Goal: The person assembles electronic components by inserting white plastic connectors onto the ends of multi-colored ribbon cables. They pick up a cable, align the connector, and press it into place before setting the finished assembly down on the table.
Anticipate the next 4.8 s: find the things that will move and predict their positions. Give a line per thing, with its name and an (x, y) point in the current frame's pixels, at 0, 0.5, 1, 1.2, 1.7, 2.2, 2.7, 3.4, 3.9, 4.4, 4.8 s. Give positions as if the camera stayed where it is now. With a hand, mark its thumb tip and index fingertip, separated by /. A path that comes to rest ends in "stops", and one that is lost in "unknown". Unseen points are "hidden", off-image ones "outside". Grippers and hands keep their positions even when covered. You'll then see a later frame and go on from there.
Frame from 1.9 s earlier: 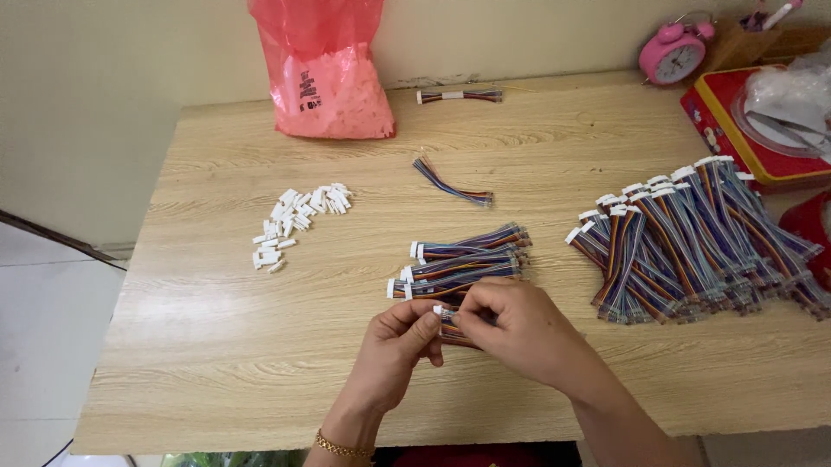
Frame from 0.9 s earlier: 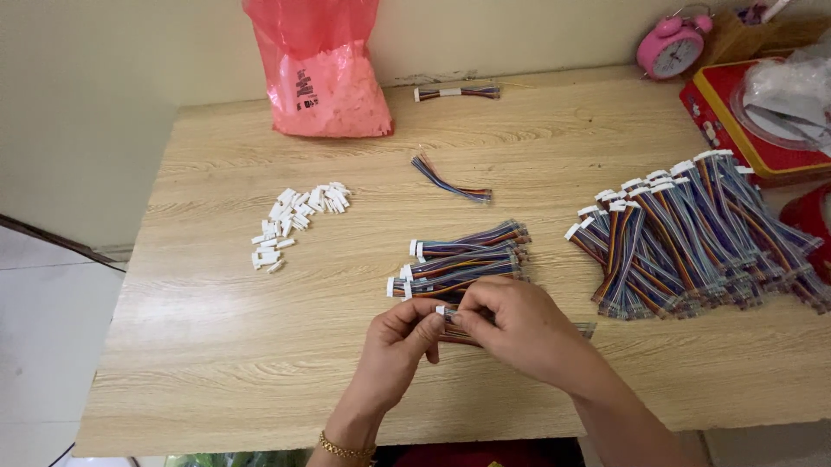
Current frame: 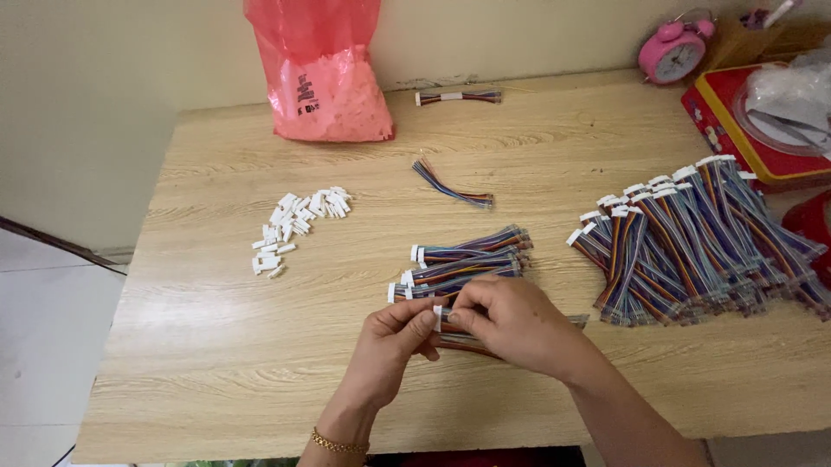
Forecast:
ribbon cable with white connector: (510, 319) (504, 309) (466, 276) (467, 264) hidden hidden hidden hidden hidden hidden hidden
multi-colored ribbon cable without connector: (449, 192) (449, 192) (446, 183) (447, 179) (383, 224) (387, 270) (394, 272) (393, 271) (394, 277) (396, 276) (399, 281)
left hand: (431, 313)/(443, 307) (433, 314)/(443, 310) (417, 286)/(419, 276) (412, 280)/(411, 263) (438, 265)/(442, 249) (444, 288)/(452, 303) (435, 291)/(446, 298) (431, 290)/(443, 293) (432, 293)/(443, 289) (431, 290)/(442, 289) (424, 288)/(435, 293)
right hand: (453, 317)/(462, 315) (444, 312)/(459, 312) (476, 212)/(481, 193) (477, 205)/(484, 190) (446, 261)/(440, 269) (454, 304)/(455, 294) (452, 297)/(447, 293) (462, 293)/(452, 290) (461, 303)/(453, 293) stops

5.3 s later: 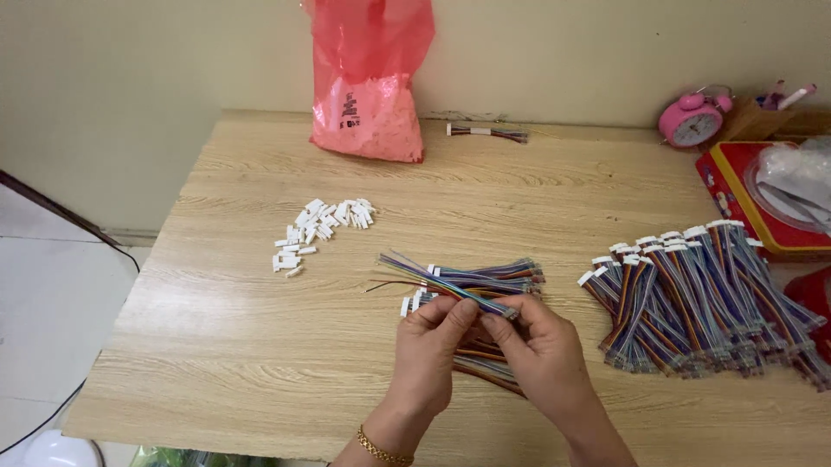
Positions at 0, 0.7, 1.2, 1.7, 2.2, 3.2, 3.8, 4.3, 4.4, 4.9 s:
multi-colored ribbon cable without connector: (447, 288) (455, 291) (462, 305) (460, 301) (474, 295) (489, 326) stops
left hand: (467, 304)/(476, 309) (450, 293)/(455, 304) (406, 282)/(410, 289) (384, 277)/(393, 275) (397, 281)/(401, 294) (455, 307)/(458, 318) (454, 307)/(462, 306) (456, 307)/(462, 311) stops
right hand: (491, 320)/(484, 310) (496, 322)/(490, 312) (514, 338)/(504, 329) (513, 332)/(505, 329) (525, 312)/(514, 308) (468, 317)/(463, 317) (479, 315)/(476, 321) stops

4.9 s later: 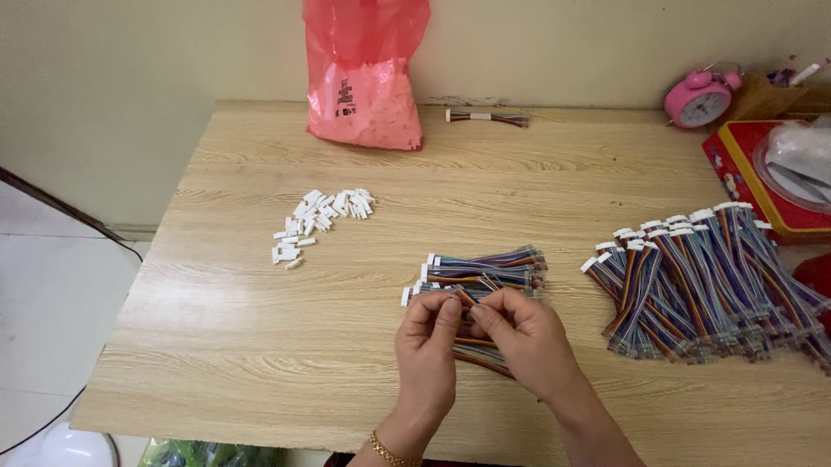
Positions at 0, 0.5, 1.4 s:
multi-colored ribbon cable without connector: (493, 326) (495, 328) (513, 347)

